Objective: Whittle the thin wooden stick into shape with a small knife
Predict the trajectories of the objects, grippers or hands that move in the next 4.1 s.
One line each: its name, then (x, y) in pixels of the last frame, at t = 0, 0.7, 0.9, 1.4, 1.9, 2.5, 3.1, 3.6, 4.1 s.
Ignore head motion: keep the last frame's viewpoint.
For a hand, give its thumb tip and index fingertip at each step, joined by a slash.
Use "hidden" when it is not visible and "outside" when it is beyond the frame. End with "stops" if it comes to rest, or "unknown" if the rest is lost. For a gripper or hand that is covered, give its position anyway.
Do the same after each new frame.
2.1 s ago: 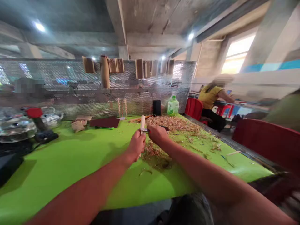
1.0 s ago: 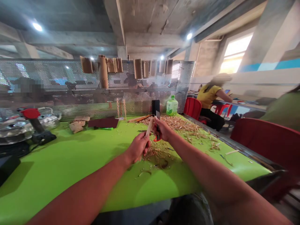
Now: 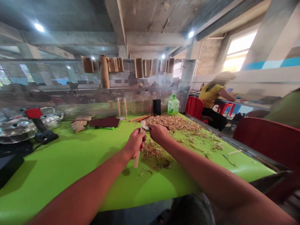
thin wooden stick: (140, 144) (143, 146) (151, 151) (141, 144) (143, 147) (144, 148) (149, 138) (144, 130) (141, 130)
small knife with orange-tipped handle: (150, 128) (156, 124) (174, 120) (149, 130) (150, 128) (162, 121) (162, 122) (154, 127) (146, 131)
left hand: (146, 131)/(145, 134) (156, 138)/(153, 141) (161, 141)/(161, 143) (147, 132)/(145, 133) (147, 134)/(147, 136) (150, 135)/(150, 135) (154, 140)/(154, 140) (149, 135)/(148, 133) (147, 133)/(144, 134)
right hand: (150, 130)/(147, 127) (159, 123)/(157, 123) (172, 120)/(171, 121) (150, 130)/(148, 130) (151, 127)/(150, 128) (157, 119)/(158, 123) (155, 118)/(159, 122) unknown

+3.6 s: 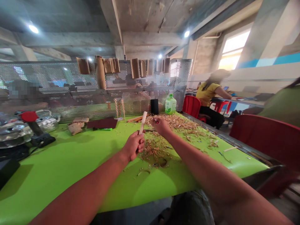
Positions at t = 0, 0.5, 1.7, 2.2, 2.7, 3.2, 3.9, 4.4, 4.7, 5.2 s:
thin wooden stick: (141, 131) (139, 131) (140, 131) (140, 132) (157, 136) (139, 132) (140, 132) (155, 134) (140, 131) (139, 130)
small knife with orange-tipped handle: (151, 127) (144, 131) (148, 128) (145, 131) (169, 120) (145, 130) (146, 129) (167, 121) (151, 125) (145, 130)
left hand: (146, 135)/(145, 134) (144, 133)/(141, 134) (145, 136)/(142, 135) (144, 134)/(143, 134) (162, 147)/(161, 147) (144, 134)/(145, 134) (145, 134)/(145, 136) (158, 142)/(160, 139) (143, 131)/(144, 131) (145, 132)/(143, 132)

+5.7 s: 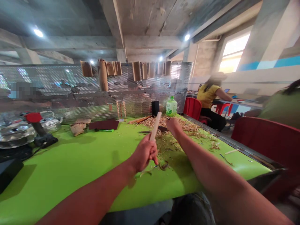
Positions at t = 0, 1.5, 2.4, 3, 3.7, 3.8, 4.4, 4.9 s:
thin wooden stick: (153, 136) (147, 134) (140, 131) (143, 130) (154, 134) (148, 133) (146, 142) (141, 141)
small knife with orange-tipped handle: (169, 122) (167, 124) (147, 131) (149, 128) (169, 118) (162, 123) (156, 127) (149, 128)
left hand: (158, 144)/(159, 137) (148, 135)/(151, 133) (146, 137)/(143, 134) (148, 137)/(146, 135) (159, 145)/(161, 138) (152, 141)/(154, 136) (152, 141)/(151, 141) (147, 135)/(148, 130)
right hand: (166, 121)/(166, 122) (161, 116)/(160, 120) (148, 133)/(147, 134) (151, 130)/(150, 131) (168, 118)/(167, 120) (157, 118)/(156, 121) (150, 121)/(152, 127) (151, 130)/(147, 128)

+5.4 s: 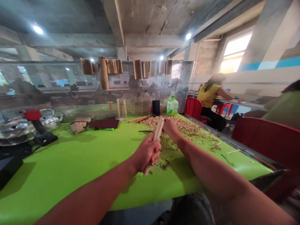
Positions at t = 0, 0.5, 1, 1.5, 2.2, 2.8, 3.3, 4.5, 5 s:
thin wooden stick: (154, 144) (141, 142) (141, 143) (146, 147) (139, 143) (151, 150) (140, 144) stops
small knife with orange-tipped handle: (165, 124) (154, 125) (149, 128) (164, 123) (152, 127) (157, 126) (148, 130) (159, 123) (153, 126)
left hand: (161, 142)/(162, 136) (146, 131)/(148, 129) (147, 131)/(147, 133) (155, 139)/(156, 140) (145, 132)/(146, 133) (158, 140)/(159, 138) (145, 134)/(145, 135) stops
right hand: (164, 123)/(163, 124) (151, 126)/(148, 125) (151, 129)/(149, 131) (164, 124)/(162, 124) (151, 127)/(148, 126) (157, 127)/(155, 127) (148, 131)/(146, 132) (155, 122)/(153, 123) (150, 126)/(148, 126)

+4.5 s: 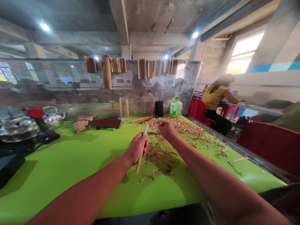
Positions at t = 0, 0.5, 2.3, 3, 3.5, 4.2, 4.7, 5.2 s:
thin wooden stick: (142, 147) (142, 146) (166, 144) (143, 135) (145, 138) (144, 136) (145, 137) (158, 141)
small knife with orange-tipped handle: (162, 125) (155, 128) (177, 125) (150, 132) (153, 130) (152, 131) (151, 132) (172, 124)
left hand: (148, 136)/(150, 135) (148, 136)/(149, 137) (167, 150)/(166, 153) (148, 135)/(145, 139) (151, 138)/(151, 141) (149, 136)/(146, 139) (151, 137)/(149, 139) (163, 148)/(163, 151)
right hand: (157, 124)/(155, 125) (152, 128)/(150, 128) (171, 122)/(169, 123) (152, 133)/(150, 135) (155, 130)/(153, 131) (153, 132)/(150, 131) (153, 132)/(152, 134) (168, 122)/(168, 124)

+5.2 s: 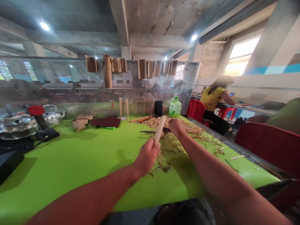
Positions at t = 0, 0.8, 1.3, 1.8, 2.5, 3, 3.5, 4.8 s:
thin wooden stick: (157, 139) (148, 142) (143, 136) (146, 137) (147, 139) (145, 139) (157, 143) (159, 143)
small knife with orange-tipped handle: (171, 124) (158, 128) (150, 129) (152, 128) (159, 124) (152, 127) hidden (171, 123)
left hand: (162, 146)/(162, 149) (153, 137)/(152, 139) (147, 132)/(147, 130) (150, 132)/(150, 132) (151, 136)/(151, 133) (151, 134)/(151, 132) (164, 147)/(165, 140) (164, 146)/(166, 141)
right hand: (167, 121)/(166, 123) (152, 121)/(151, 126) (151, 131)/(148, 130) (153, 128)/(151, 130) (157, 124)/(155, 123) (153, 128)/(151, 130) unknown

